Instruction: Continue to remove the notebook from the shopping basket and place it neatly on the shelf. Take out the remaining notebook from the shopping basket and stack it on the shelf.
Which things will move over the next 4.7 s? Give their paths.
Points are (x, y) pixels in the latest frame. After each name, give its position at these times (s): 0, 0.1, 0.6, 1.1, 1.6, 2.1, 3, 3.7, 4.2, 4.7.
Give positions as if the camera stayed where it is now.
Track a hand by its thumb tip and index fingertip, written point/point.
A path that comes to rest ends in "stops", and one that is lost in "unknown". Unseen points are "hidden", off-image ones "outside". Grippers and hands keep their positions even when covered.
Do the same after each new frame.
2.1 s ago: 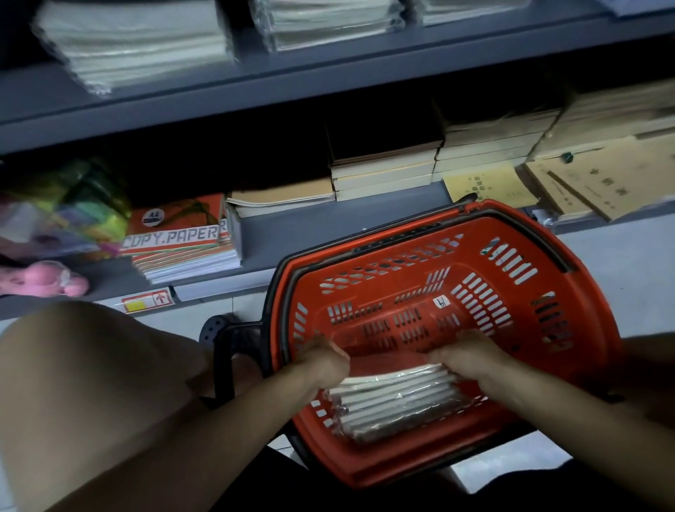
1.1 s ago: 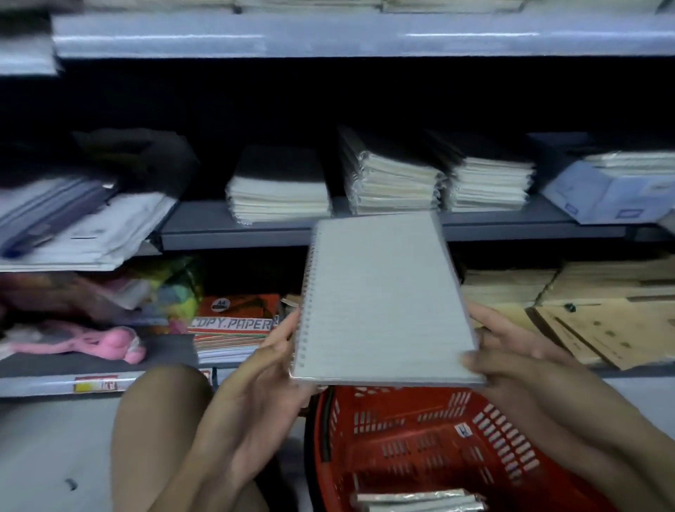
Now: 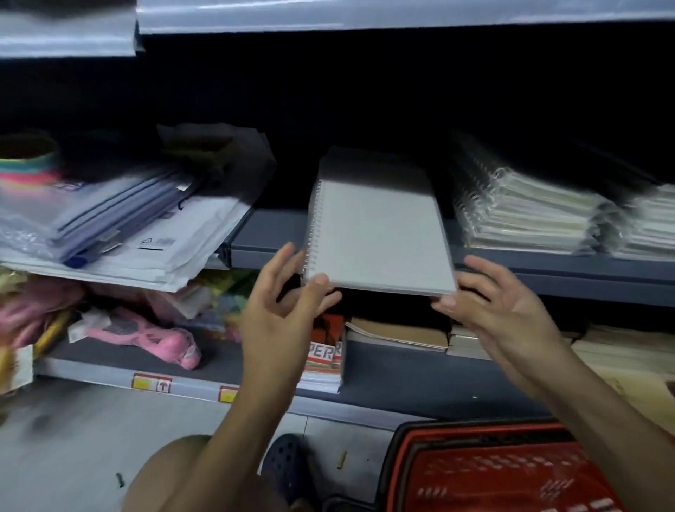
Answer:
white spiral notebook in clear wrap: (380, 227) (380, 229) (371, 190) (369, 186) (369, 186) (369, 186) (369, 186) (369, 186) hidden hidden
white spiral notebook in clear wrap: (390, 414) (370, 366) (482, 457) hidden hidden hidden outside (553, 447) (418, 264) (386, 206)
left hand: (316, 274)/(294, 243) (325, 283)/(309, 257) (320, 197)/(309, 192) (332, 206)/(316, 195) (490, 444)/(486, 439) outside outside (431, 507)/(430, 421) (331, 313)/(329, 264) (308, 229)/(302, 214)
right hand: (444, 297)/(456, 258) (440, 300)/(453, 275) (429, 214)/(433, 218) (447, 209)/(448, 215) (608, 453)/(615, 488) outside outside outside/(661, 472) (504, 334)/(495, 279) (442, 249)/(457, 221)

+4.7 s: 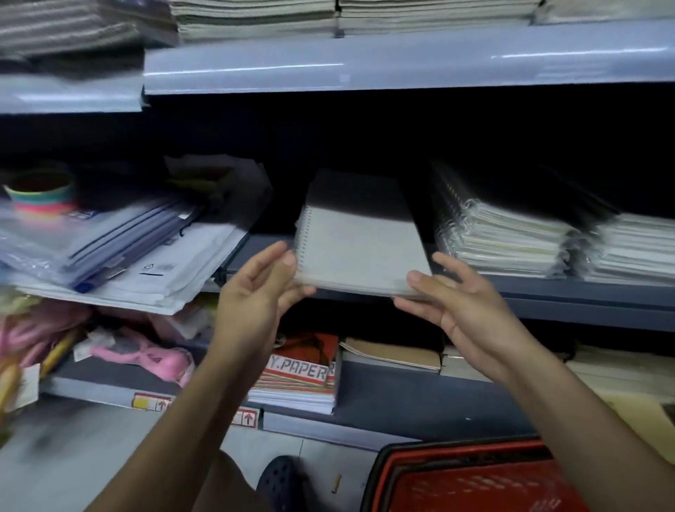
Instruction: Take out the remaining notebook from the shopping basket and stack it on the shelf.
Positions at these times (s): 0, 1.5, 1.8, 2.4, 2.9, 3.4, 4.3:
white spiral notebook in clear wrap: (361, 238) (355, 217) (355, 217) (355, 217) (355, 217) (355, 217) hidden
white spiral notebook in clear wrap: outside outside outside outside outside outside (371, 279)
left hand: (290, 258)/(286, 244) (424, 408)/(425, 398) outside outside outside outside (296, 330)/(306, 286)
right hand: (411, 276)/(431, 249) (515, 414)/(511, 427) outside outside outside outside (449, 333)/(448, 290)

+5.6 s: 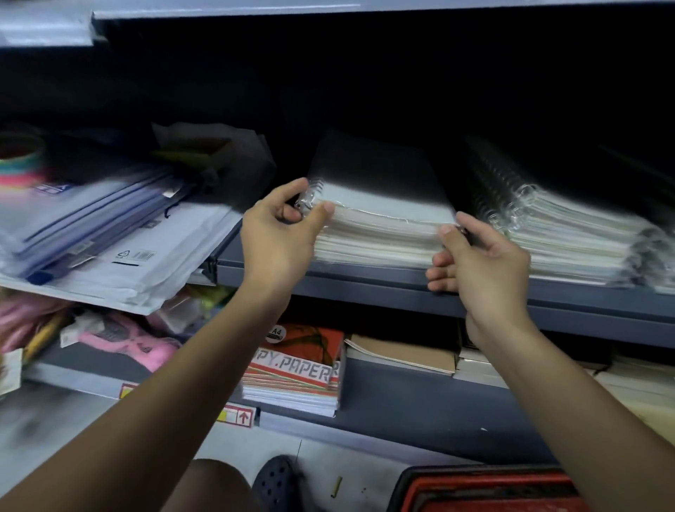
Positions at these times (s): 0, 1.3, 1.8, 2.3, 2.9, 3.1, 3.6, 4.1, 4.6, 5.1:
white spiral notebook in clear wrap: hidden outside outside outside hidden outside (400, 223) (389, 212) (386, 183) (402, 182)
left hand: (329, 196)/(305, 176) outside outside outside outside/(411, 433) outside/(323, 385) (300, 242)/(303, 203) (311, 244)/(291, 210) (328, 199)/(310, 182) (347, 222)/(315, 193)
right hand: (444, 223)/(456, 208) outside outside outside outside outside/(602, 440) (478, 264)/(463, 228) (465, 288)/(482, 260) (457, 228)/(461, 217) (498, 257)/(496, 238)

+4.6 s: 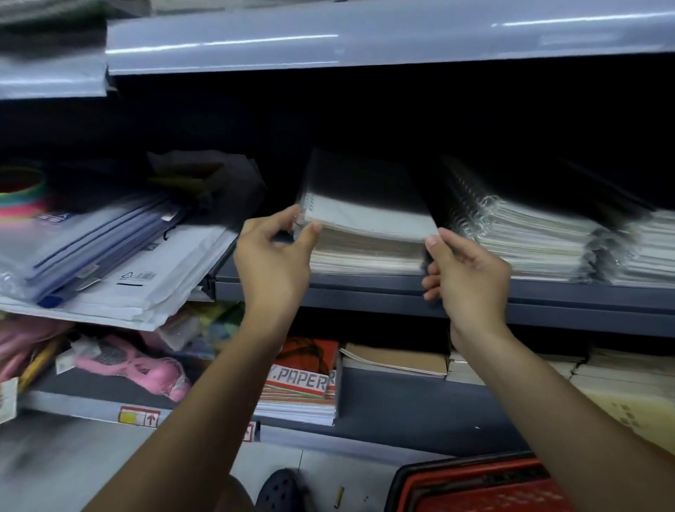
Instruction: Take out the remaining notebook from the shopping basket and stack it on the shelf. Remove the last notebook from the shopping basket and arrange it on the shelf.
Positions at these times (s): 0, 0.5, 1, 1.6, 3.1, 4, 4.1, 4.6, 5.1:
white spiral notebook in loose clear wrap: outside outside outside outside outside (367, 215) (372, 211) (366, 190) (391, 213)
left hand: (316, 216)/(299, 202) (333, 236)/(304, 211) (491, 471)/(474, 449) outside (406, 506)/(391, 383) (285, 228)/(281, 211) (312, 244)/(297, 220) (321, 207)/(305, 191) (366, 260)/(354, 239)
right hand: (432, 236)/(436, 226) (467, 260)/(466, 244) (607, 506)/(592, 504) outside outside (441, 241)/(446, 237) (447, 258)/(459, 242) (424, 225)/(437, 212) (480, 252)/(496, 228)

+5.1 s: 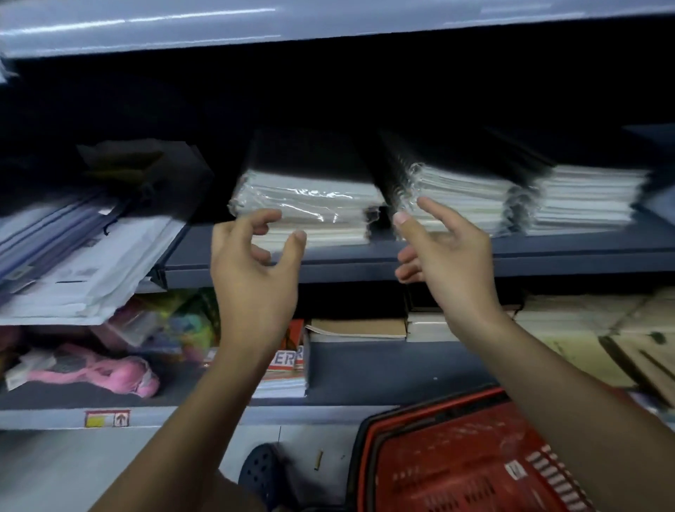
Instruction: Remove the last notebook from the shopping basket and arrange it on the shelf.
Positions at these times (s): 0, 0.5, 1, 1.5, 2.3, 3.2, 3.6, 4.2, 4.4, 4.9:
white spiral notebook in clear wrap: hidden outside outside outside (467, 364) (301, 184) (298, 181) (307, 154) stops
left hand: (300, 229)/(286, 211) outside outside outside (348, 446)/(346, 370) (228, 191)/(227, 183) (243, 218)/(217, 189) (256, 171)/(240, 160) (273, 186)/(254, 173) outside/(466, 505)
right hand: (401, 213)/(417, 190) outside outside outside (588, 447)/(565, 342) (371, 198)/(368, 189) (366, 231)/(381, 206) (362, 186)/(377, 171) (388, 206)/(397, 188) outside

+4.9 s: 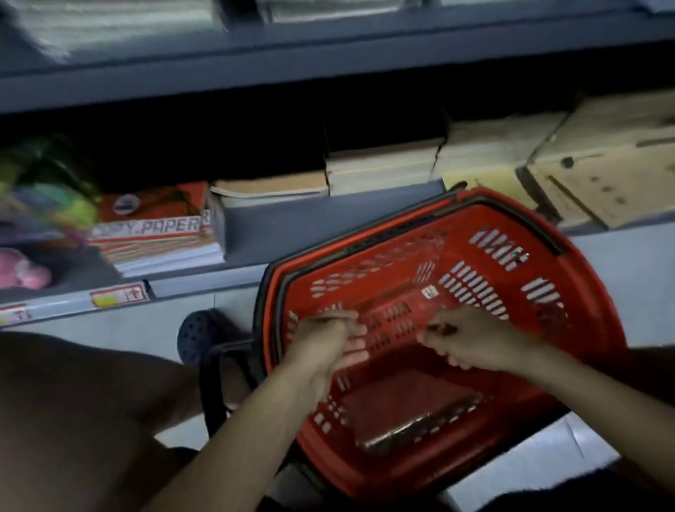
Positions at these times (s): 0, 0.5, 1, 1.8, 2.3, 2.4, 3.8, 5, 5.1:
white spiral notebook in clear wrap: (406, 404) (403, 408) (400, 400) (466, 249) (197, 58) (173, 61) outside hidden hidden
white spiral notebook in clear wrap: hidden hidden hidden outside hidden hidden hidden (410, 408) (408, 407)
left hand: (359, 330)/(364, 318) (369, 395)/(366, 403) (376, 391)/(381, 393) (358, 316)/(389, 232) (12, 138)/outside outside outside (399, 396)/(385, 401) (391, 393)/(383, 398)
right hand: (417, 335)/(428, 346) (418, 386)/(435, 381) (436, 380)/(434, 371) (622, 274)/(595, 224) (365, 179)/(361, 71) (339, 174)/(336, 75) outside (427, 393)/(443, 380) (424, 387)/(440, 380)

